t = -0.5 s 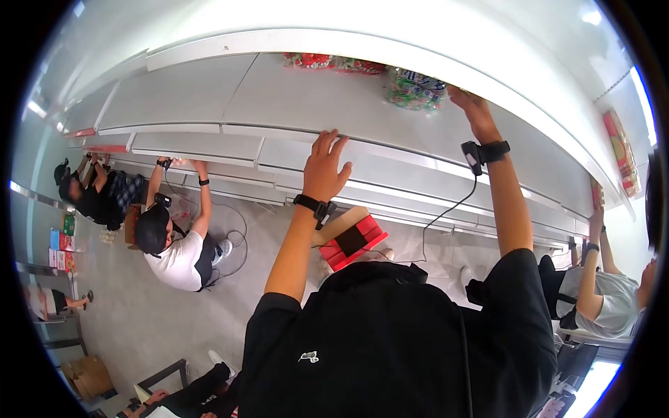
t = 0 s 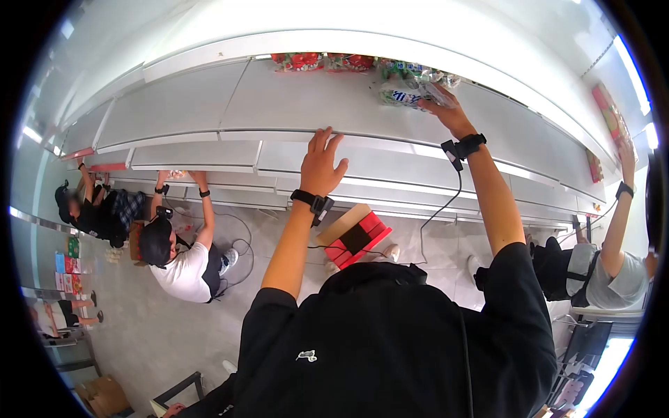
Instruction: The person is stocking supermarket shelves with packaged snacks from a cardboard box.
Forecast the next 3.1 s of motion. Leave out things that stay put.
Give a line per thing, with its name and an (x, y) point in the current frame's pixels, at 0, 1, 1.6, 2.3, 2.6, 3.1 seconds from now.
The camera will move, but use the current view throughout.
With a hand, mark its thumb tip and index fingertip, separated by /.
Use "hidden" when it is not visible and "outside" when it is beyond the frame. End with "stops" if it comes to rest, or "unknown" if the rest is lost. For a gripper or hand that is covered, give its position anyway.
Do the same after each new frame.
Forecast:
right hand: (420, 102)/(424, 84) (437, 94)/(442, 89) (428, 75)/(436, 68) (467, 78)/(480, 75) (463, 90)/(475, 80) (422, 112)/(425, 91)

